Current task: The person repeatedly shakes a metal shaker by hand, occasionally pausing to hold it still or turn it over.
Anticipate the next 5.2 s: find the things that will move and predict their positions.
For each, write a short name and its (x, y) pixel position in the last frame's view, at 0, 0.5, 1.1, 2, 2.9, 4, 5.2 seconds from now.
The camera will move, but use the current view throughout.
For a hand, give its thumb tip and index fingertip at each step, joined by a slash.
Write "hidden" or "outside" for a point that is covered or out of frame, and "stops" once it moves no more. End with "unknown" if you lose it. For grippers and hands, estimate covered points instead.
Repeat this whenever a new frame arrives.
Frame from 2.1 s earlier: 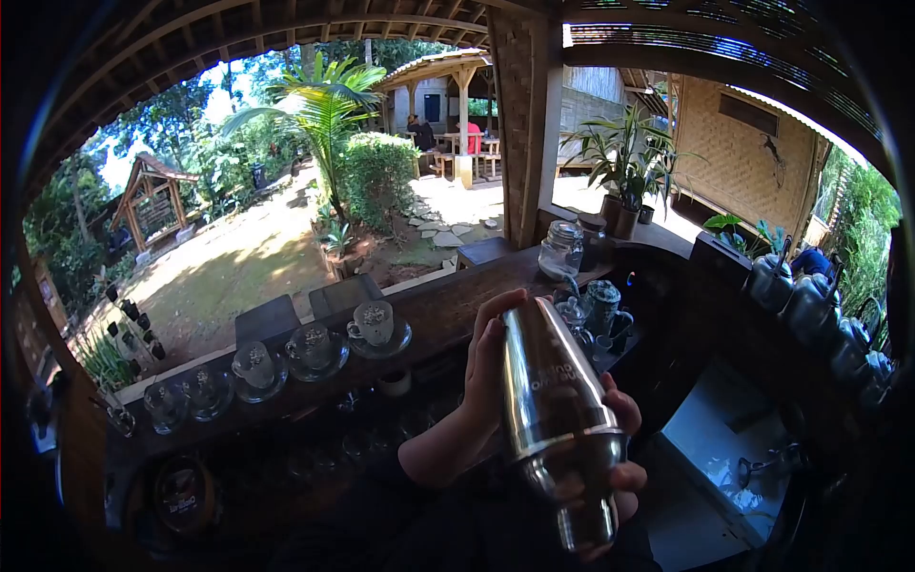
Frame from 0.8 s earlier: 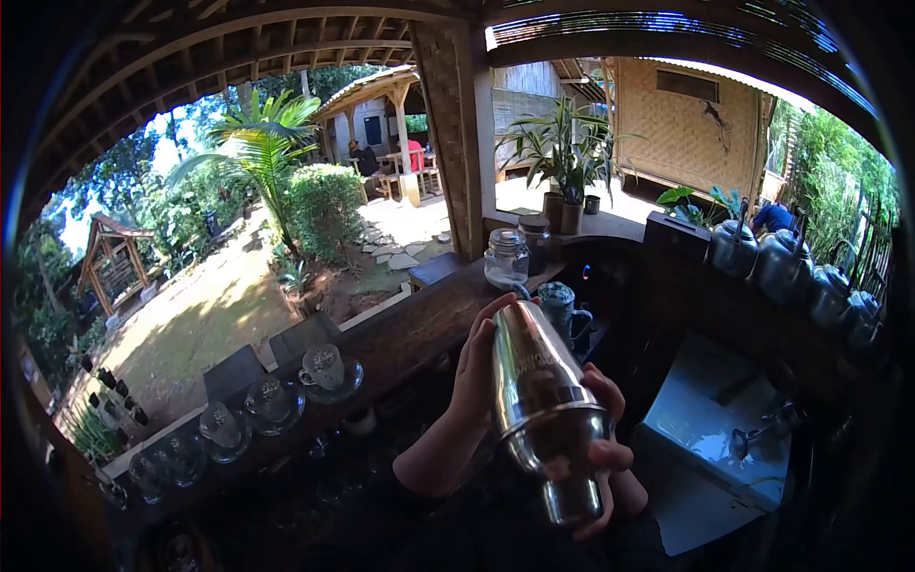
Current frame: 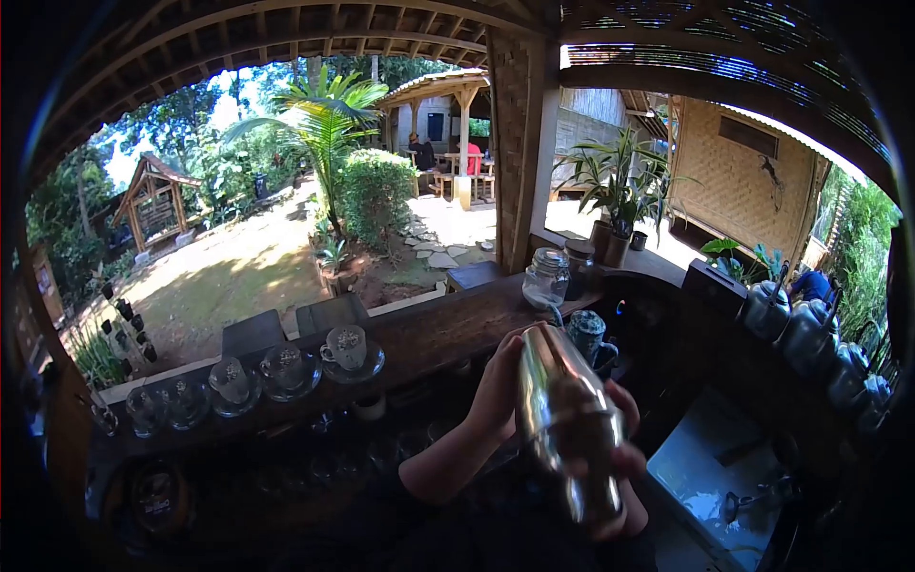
stainless steel cocktail shaker: (568, 415) (577, 431) (392, 404) (186, 466) (192, 475) (184, 495) (215, 531)
left hand: (514, 340)/(548, 335) (516, 345)/(542, 326) (356, 377)/(373, 355) (167, 472)/(178, 447) (201, 459)/(205, 440) (180, 466)/(183, 453) (172, 473)/(194, 454)
right hand: (564, 475)/(607, 426) (605, 475)/(632, 392) (409, 473)/(394, 457) (224, 498)/(192, 508) (230, 516)/(192, 530) (214, 529)/(191, 554) outside

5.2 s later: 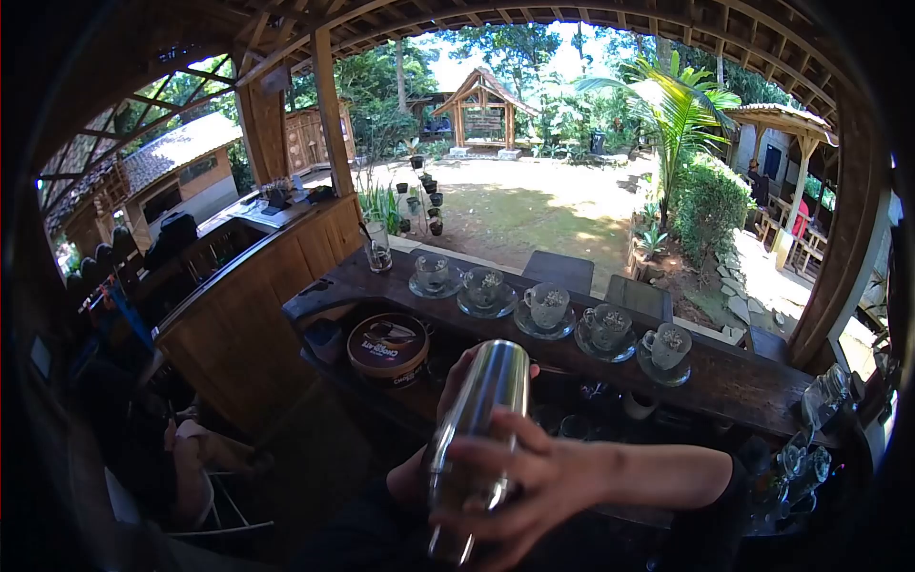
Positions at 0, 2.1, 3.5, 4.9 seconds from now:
stainless steel cocktail shaker: (479, 436) (438, 437) (479, 351) (442, 425)
left hand: (462, 354)/(503, 355) (408, 368)/(445, 356) (470, 342)/(485, 329) (413, 362)/(441, 347)
right hand: (482, 501)/(452, 553) (454, 495)/(438, 529) (473, 414)/(485, 360) (452, 487)/(439, 525)

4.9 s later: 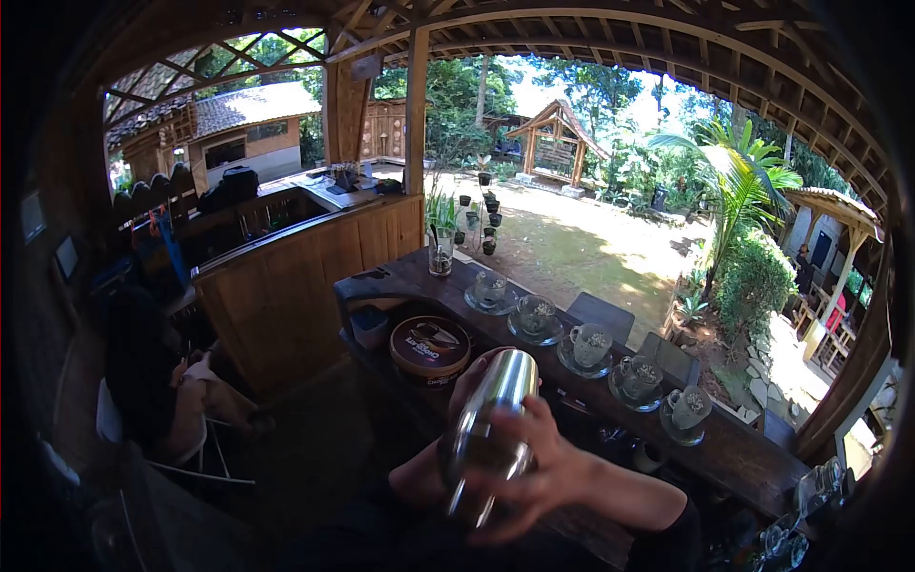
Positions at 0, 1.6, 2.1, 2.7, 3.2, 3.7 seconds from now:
stainless steel cocktail shaker: (493, 426) (517, 390) (546, 426) (518, 468) (539, 412) (546, 357)
left hand: (474, 365)/(504, 357) (491, 381)/(508, 376) (508, 380)/(530, 372) (489, 361)/(529, 354) (515, 359)/(539, 355) (520, 345)/(541, 344)
right hand: (487, 484)/(477, 512) (514, 449)/(521, 437) (551, 488)/(565, 497) (524, 525)/outside (533, 469)/(552, 449) (532, 421)/(550, 393)

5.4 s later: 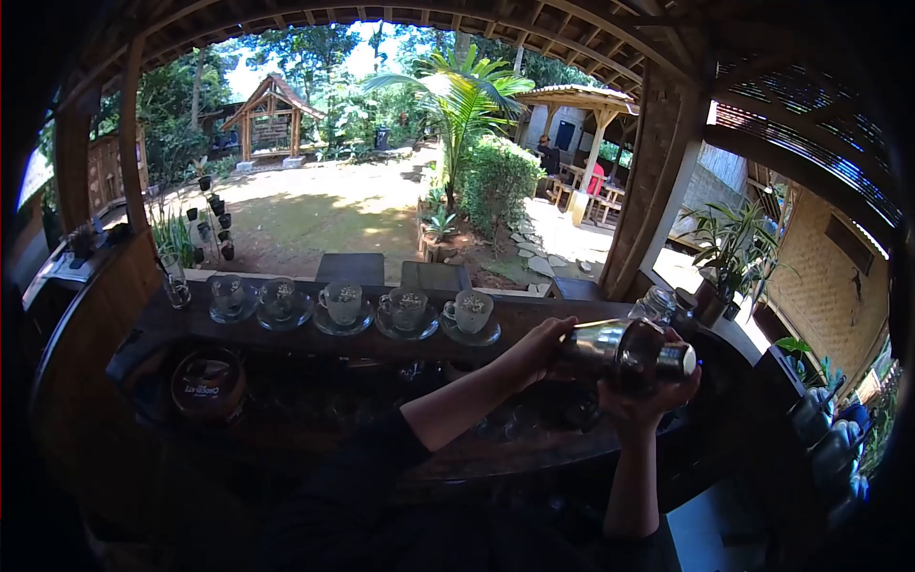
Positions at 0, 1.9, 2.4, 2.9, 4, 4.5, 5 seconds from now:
stainless steel cocktail shaker: (625, 355) (632, 394) (651, 342) (669, 348) (685, 401) (675, 343) (616, 290)
left hand: (570, 318)/(579, 333) (611, 267)/(630, 264) (607, 279)/(609, 288) (626, 297)/(628, 303) (669, 301)/(687, 290) (626, 267)/(643, 273) (568, 266)/(582, 273)
right hand: (599, 382)/(694, 365) (676, 456)/(692, 380) (627, 383)/(707, 364) (652, 396)/(724, 378) (727, 450)/(725, 383) (682, 395)/(731, 334) (584, 312)/(651, 301)

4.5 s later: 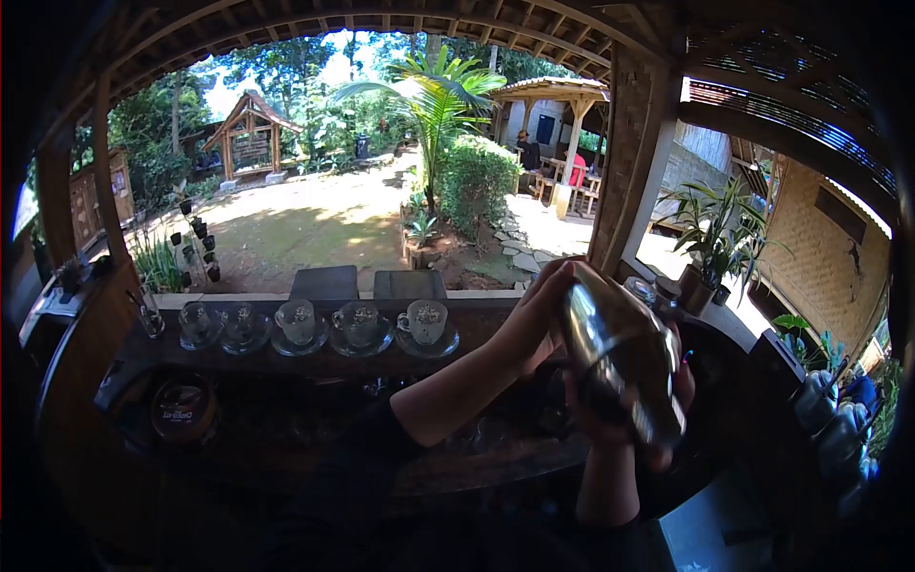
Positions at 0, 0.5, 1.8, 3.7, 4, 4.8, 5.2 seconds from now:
stainless steel cocktail shaker: (622, 357) (562, 292) (222, 373) (227, 470) (223, 383) (227, 387) (215, 403)
left hand: (562, 266)/(589, 270) (510, 268)/(530, 273) (230, 362)/(243, 345) (200, 372)/(223, 355) (228, 368)/(250, 346) (238, 385)/(251, 367) (218, 387)/(240, 369)
right hand: (618, 433)/(693, 347) (522, 321)/(598, 304) (241, 415)/(204, 395) (266, 546)/outside (235, 438)/(183, 408) (251, 475)/(220, 494) (240, 451)/(197, 442)

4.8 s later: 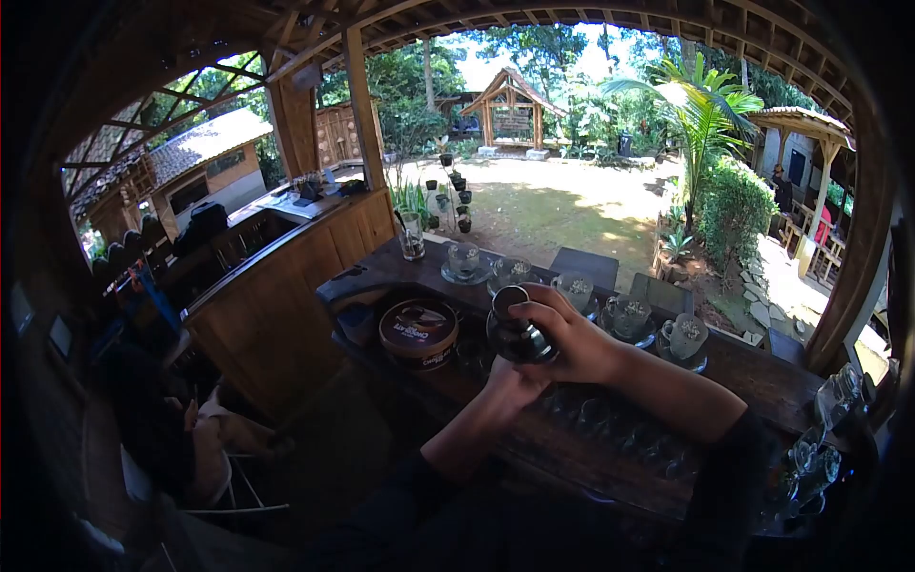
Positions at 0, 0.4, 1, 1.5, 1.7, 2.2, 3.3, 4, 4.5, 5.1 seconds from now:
stainless steel cocktail shaker: (520, 326) (506, 336) (510, 377) (512, 394) (536, 317) (578, 304) (807, 460) (799, 519) (795, 523) (816, 455)
left hand: (517, 328)/(532, 318) (502, 324)/(530, 316) (508, 298)/(549, 308) (478, 304)/(528, 296) (524, 304)/(553, 302) (557, 311)/(586, 310) (806, 372)/(818, 370) (804, 415)/(825, 401) (820, 398)/(841, 389) (788, 401)/(795, 417)
right hand: (518, 411)/(492, 417) (519, 386)/(501, 364) (519, 436)/(494, 469) (514, 457)/(495, 498) (542, 365)/(536, 339) (566, 352)/(573, 314) unknown

